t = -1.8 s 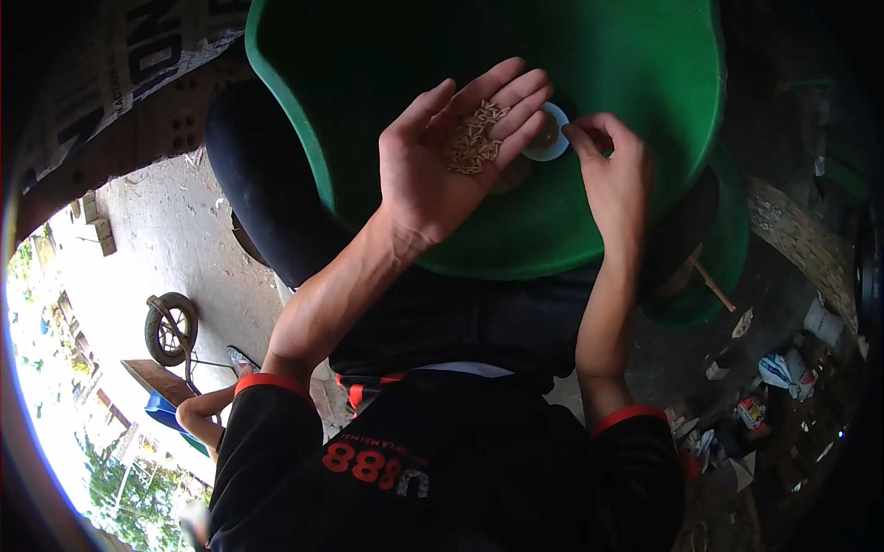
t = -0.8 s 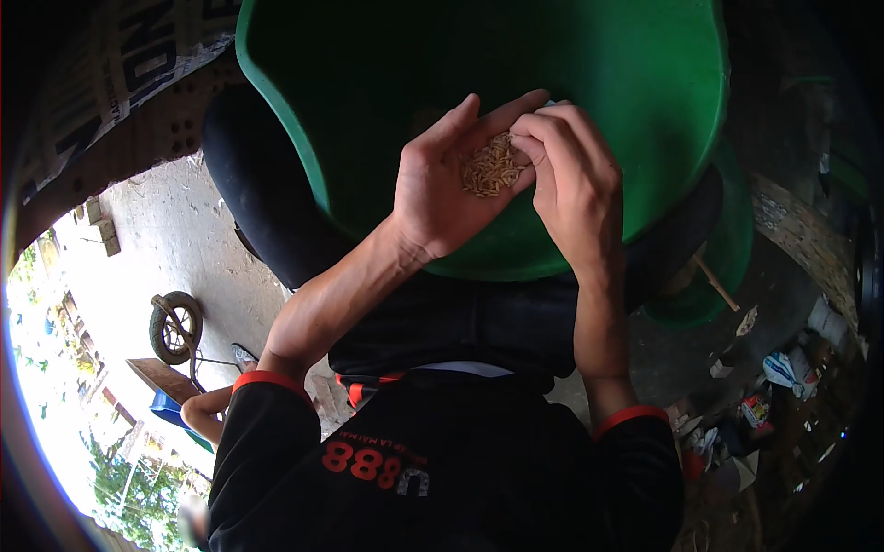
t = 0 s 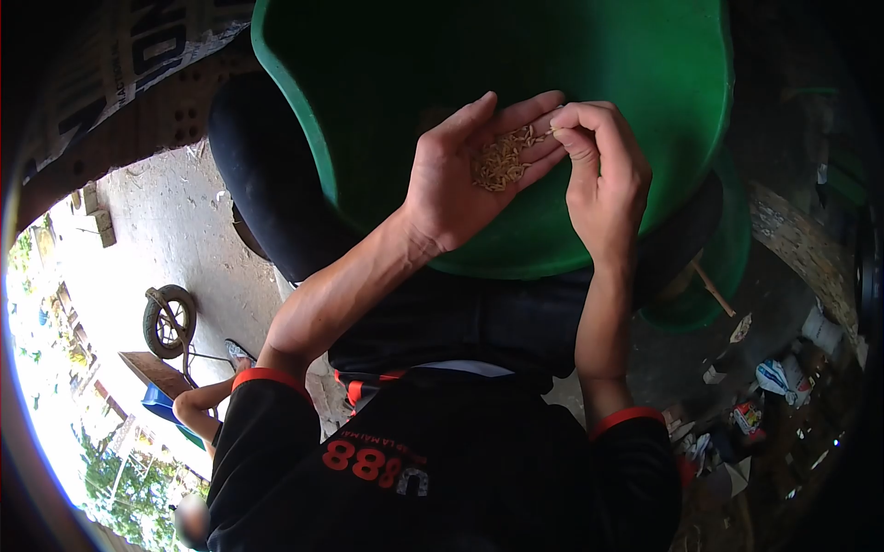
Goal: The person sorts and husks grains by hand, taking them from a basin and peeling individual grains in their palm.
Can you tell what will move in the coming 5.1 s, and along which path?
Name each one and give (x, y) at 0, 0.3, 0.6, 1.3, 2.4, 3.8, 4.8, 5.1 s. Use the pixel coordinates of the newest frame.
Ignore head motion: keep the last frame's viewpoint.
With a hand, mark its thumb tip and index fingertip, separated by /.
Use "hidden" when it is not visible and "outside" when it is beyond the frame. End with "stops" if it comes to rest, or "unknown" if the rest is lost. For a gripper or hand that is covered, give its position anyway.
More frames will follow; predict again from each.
handful of tan unhusked grains: (501, 159) (499, 159) (495, 156) (478, 140) (486, 165) (462, 129) (479, 136) (474, 140)
left hand: (486, 91)/(552, 99) (483, 89)/(551, 101) (480, 85)/(548, 93) (456, 77)/(523, 67) (469, 90)/(543, 87) (435, 75)/(497, 55) (448, 84)/(529, 76) (445, 83)/(527, 73)
right hand: (561, 117)/(561, 114) (604, 127)/(592, 124) (594, 124)/(581, 122) (585, 128)/(583, 122) (499, 154)/(508, 130) (571, 130)/(574, 117) (479, 161)/(485, 144) (481, 159)/(487, 144)

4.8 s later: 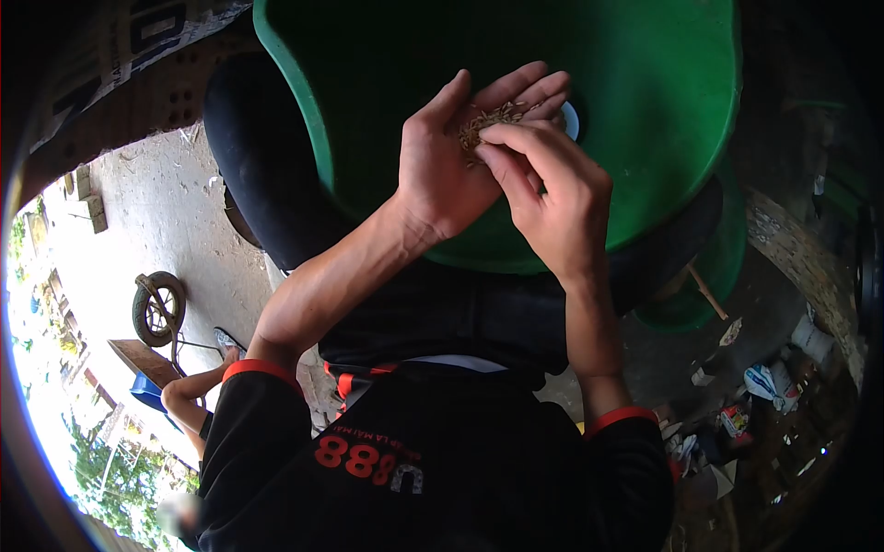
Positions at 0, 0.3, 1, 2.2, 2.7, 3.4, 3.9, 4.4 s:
handful of tan unhusked grains: (483, 126) (479, 129) (483, 136) (487, 135) (481, 141) (485, 146) stops
left hand: (454, 71)/(538, 67) (452, 69)/(536, 64) (453, 65)/(539, 66) (464, 76)/(530, 68) (470, 81)/(537, 75) (480, 86)/(545, 81) stops
right hand: (484, 150)/(492, 133) (486, 148)/(494, 134) (516, 137)/(507, 127) (526, 142)/(528, 124) (503, 152)/(504, 128) (511, 151)/(509, 130) (511, 145)/(513, 140) (506, 139)/(506, 139)

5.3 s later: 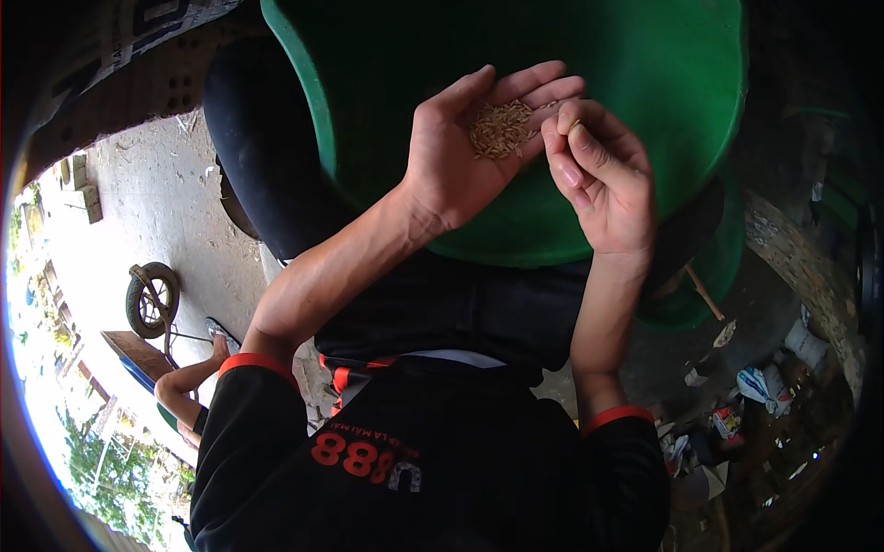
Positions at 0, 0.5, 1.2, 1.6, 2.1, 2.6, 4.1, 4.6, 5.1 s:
handful of tan unhusked grains: (500, 130) (478, 107) (493, 116) (490, 116) (486, 116) (482, 109) (452, 92) (459, 97) (459, 96)
left hand: (485, 67)/(554, 66) (458, 49)/(525, 40) (464, 50)/(540, 43) unknown
right hand: (583, 128)/(560, 126) (600, 116)/(599, 117) (576, 113)/(587, 105) (515, 148)/(524, 128) (490, 157)/(494, 130) (493, 145)/(490, 124) (590, 123)/(583, 118) (588, 123)/(596, 128) (597, 129)/(612, 141)

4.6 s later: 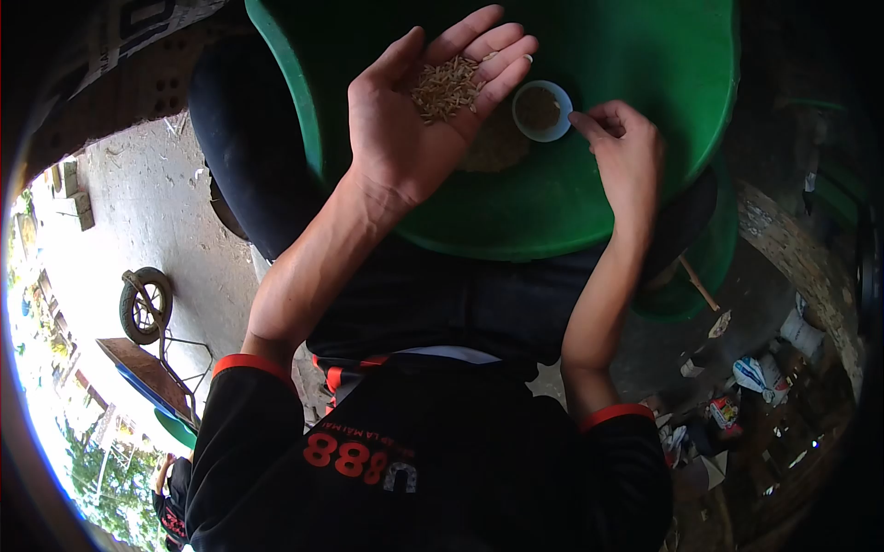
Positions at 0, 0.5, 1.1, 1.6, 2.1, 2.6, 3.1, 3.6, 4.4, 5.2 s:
handful of tan unhusked grains: (445, 88) (445, 88) (467, 100) (482, 118) (486, 114) (491, 126) (487, 129) (481, 119) (494, 126) (442, 83)
left hand: (411, 34)/(492, 13) (409, 32)/(493, 9) (424, 29)/(514, 21) (438, 40)/(546, 56) (444, 41)/(552, 66) (466, 48)/(562, 64) (469, 52)/(563, 69) (461, 54)/(550, 72) (467, 54)/(551, 64) (399, 22)/outside
right hand: (577, 114)/(586, 118) (587, 119)/(602, 131) (570, 97)/(597, 125) (470, 144)/(487, 105) (484, 133)/(491, 112) (523, 119)/(507, 115) (515, 122)/(499, 118) (487, 141)/(477, 125) (559, 122)/(540, 116) (587, 109)/(576, 104)

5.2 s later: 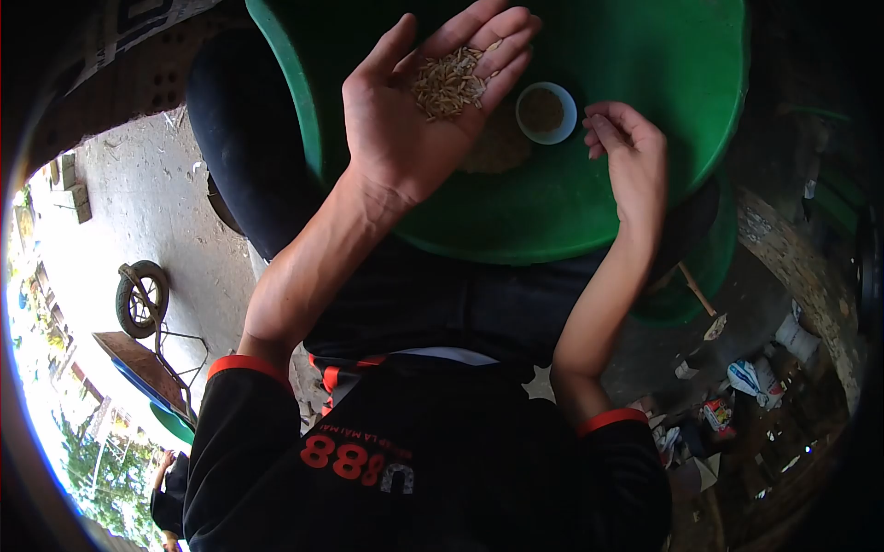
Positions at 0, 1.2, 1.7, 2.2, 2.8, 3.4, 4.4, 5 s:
handful of tan unhusked grains: (447, 84) (461, 92) (489, 123) (492, 118) (490, 128) stops
left hand: (405, 21)/outside (421, 25)/(514, 13) (444, 37)/(556, 62) (460, 52)/(559, 81) (473, 53)/(562, 66) (466, 48)/(574, 65) (465, 49)/(562, 69) (466, 51)/(559, 67)
right hand: (593, 114)/(581, 108) (504, 135)/(500, 118) (493, 140)/(506, 108) (482, 148)/(485, 124) (506, 131)/(506, 113) (516, 132)/(502, 119) (530, 121)/(507, 115) (532, 127)/(535, 107)

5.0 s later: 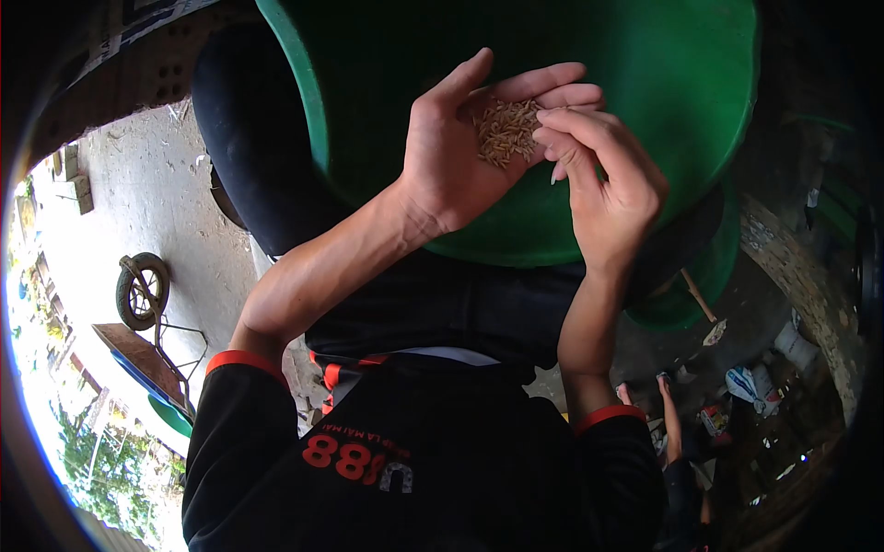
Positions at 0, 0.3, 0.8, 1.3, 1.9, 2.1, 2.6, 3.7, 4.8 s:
handful of tan unhusked grains: (506, 131) (499, 124) (496, 127) (452, 105) (477, 91) (506, 104) (499, 129) (496, 132) (418, 81)
left hand: (479, 52)/(570, 71) (477, 51)/(565, 70) (478, 51)/(567, 73) (428, 56)/(478, 47) (436, 48)/(496, 36) (461, 51)/(537, 43) (484, 66)/(562, 73) (479, 62)/(561, 74) (398, 36)/(413, 50)
right hand: (542, 131)/(547, 111) (521, 153)/(516, 128) (520, 140)/(512, 124) (592, 122)/(589, 108) (563, 112)/(569, 99) (540, 118)/(551, 100) (508, 134)/(514, 112) (527, 128)/(510, 105) (582, 115)/(582, 101)

